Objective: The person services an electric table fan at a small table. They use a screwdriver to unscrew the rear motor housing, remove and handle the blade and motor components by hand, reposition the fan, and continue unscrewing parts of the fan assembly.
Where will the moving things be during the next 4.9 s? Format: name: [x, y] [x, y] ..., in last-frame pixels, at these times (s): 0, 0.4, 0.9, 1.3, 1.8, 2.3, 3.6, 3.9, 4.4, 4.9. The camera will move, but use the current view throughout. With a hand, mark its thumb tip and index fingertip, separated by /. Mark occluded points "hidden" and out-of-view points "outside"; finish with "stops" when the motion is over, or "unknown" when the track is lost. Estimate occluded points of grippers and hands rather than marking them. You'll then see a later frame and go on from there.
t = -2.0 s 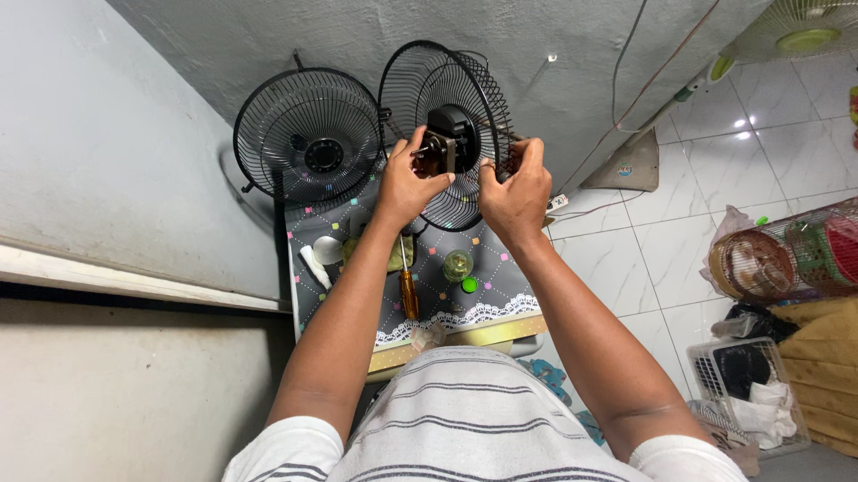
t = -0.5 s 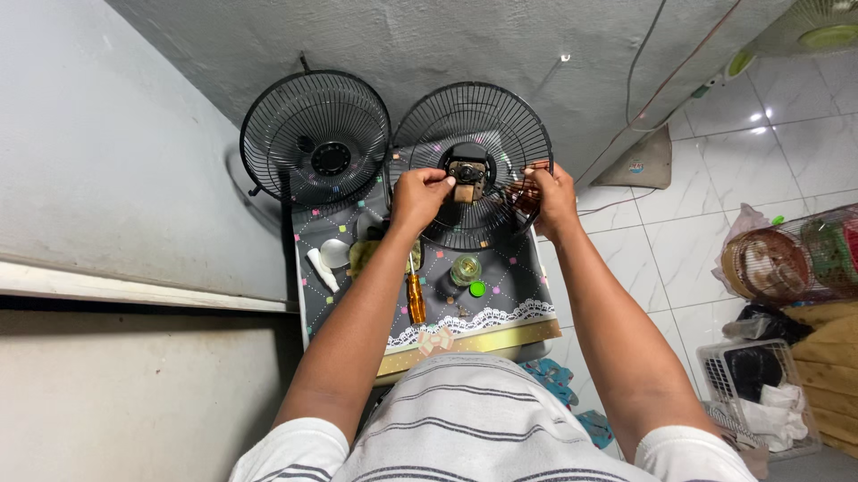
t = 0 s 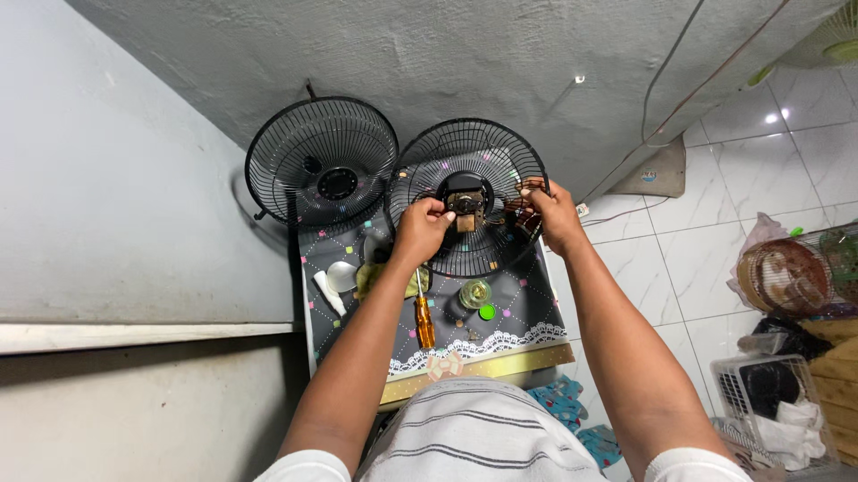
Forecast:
orange-handled screwdriver: [422, 313] [422, 313] [422, 313] [422, 313] [422, 313] [422, 313] [422, 313] [422, 313] [424, 292] [434, 292]
yellow-green cloth: [377, 278] [377, 278] [377, 278] [377, 278] [377, 278] [377, 278] [386, 294] [371, 309] [336, 340] [329, 365]
left hand: [452, 214]/[445, 210] [445, 210]/[440, 207] [452, 207]/[447, 204] [456, 200]/[454, 197] [463, 200]/[460, 198] [467, 198]/[464, 197] [414, 265]/[407, 246] [408, 255]/[399, 251] [386, 251]/[389, 249] [403, 265]/[404, 279]
right hand: [527, 190]/[521, 184] [520, 189]/[514, 190] [530, 197]/[516, 191] [536, 186]/[532, 178] [489, 199]/[491, 198] [491, 197]/[491, 200] [444, 249]/[445, 221] [431, 283]/[431, 255] [438, 290]/[443, 264] [443, 300]/[452, 287]

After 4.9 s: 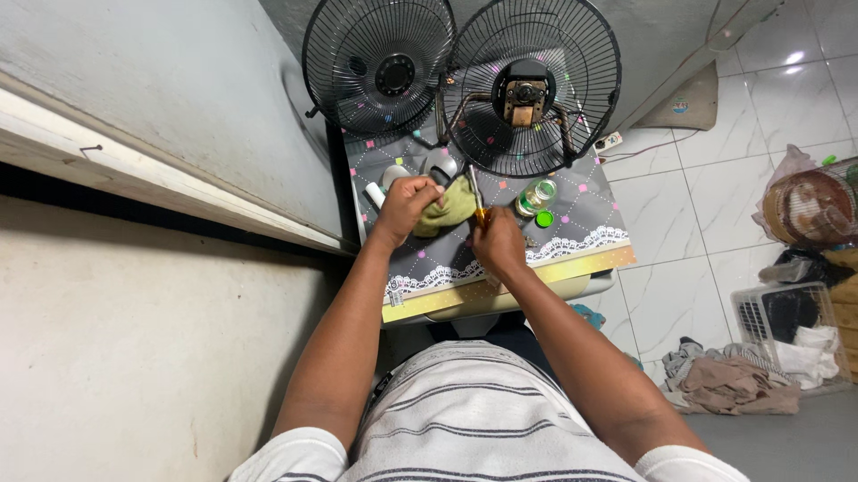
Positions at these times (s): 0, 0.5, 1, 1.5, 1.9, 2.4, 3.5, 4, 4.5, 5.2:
orange-handled screwdriver: [479, 209] [491, 217] [488, 226] [503, 222] [513, 205] [533, 195] [557, 170] [561, 158] [564, 123] [550, 85]
yellow-green cloth: [449, 206] [454, 232] [473, 234] stops
left hand: [441, 187]/[442, 202] [447, 250]/[431, 250] [455, 197]/[450, 197] [468, 198]/[453, 196] [477, 122]/[481, 128] [511, 103]/[519, 94] [515, 123]/[512, 123] [523, 124]/[520, 124] [525, 112]/[521, 114] [535, 122]/[532, 103]
right hand: [477, 228]/[487, 214] [484, 229]/[496, 223] [482, 234]/[487, 224] [497, 222]/[500, 212] [509, 208]/[510, 198] [523, 202]/[527, 190] [540, 191]/[546, 184] [547, 186]/[554, 182] [556, 164]/[560, 133] [530, 117]/[545, 95]

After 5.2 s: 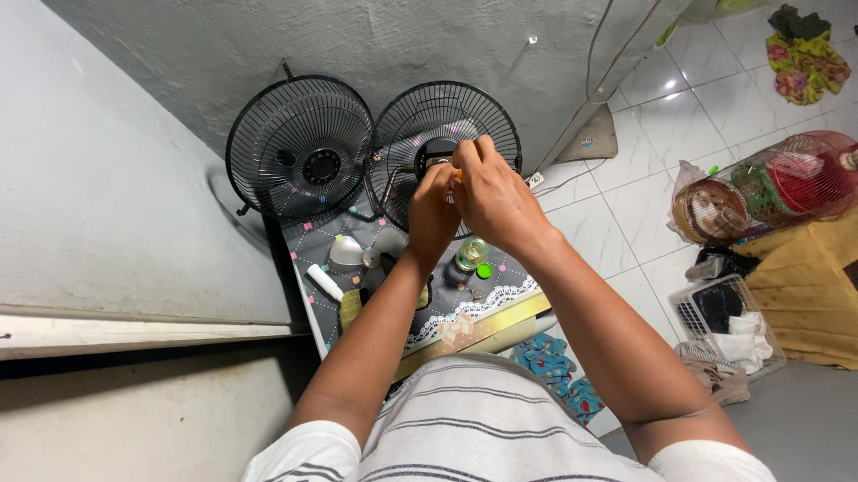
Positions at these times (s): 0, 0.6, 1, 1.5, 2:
left hand: [462, 183]/[456, 167] [463, 181]/[473, 157] [474, 181]/[474, 155] [379, 170]/[347, 159] [385, 187]/[360, 161]
right hand: [455, 184]/[464, 165] [465, 188]/[476, 167] [462, 181]/[474, 161] [466, 182]/[488, 175] [463, 187]/[483, 175]

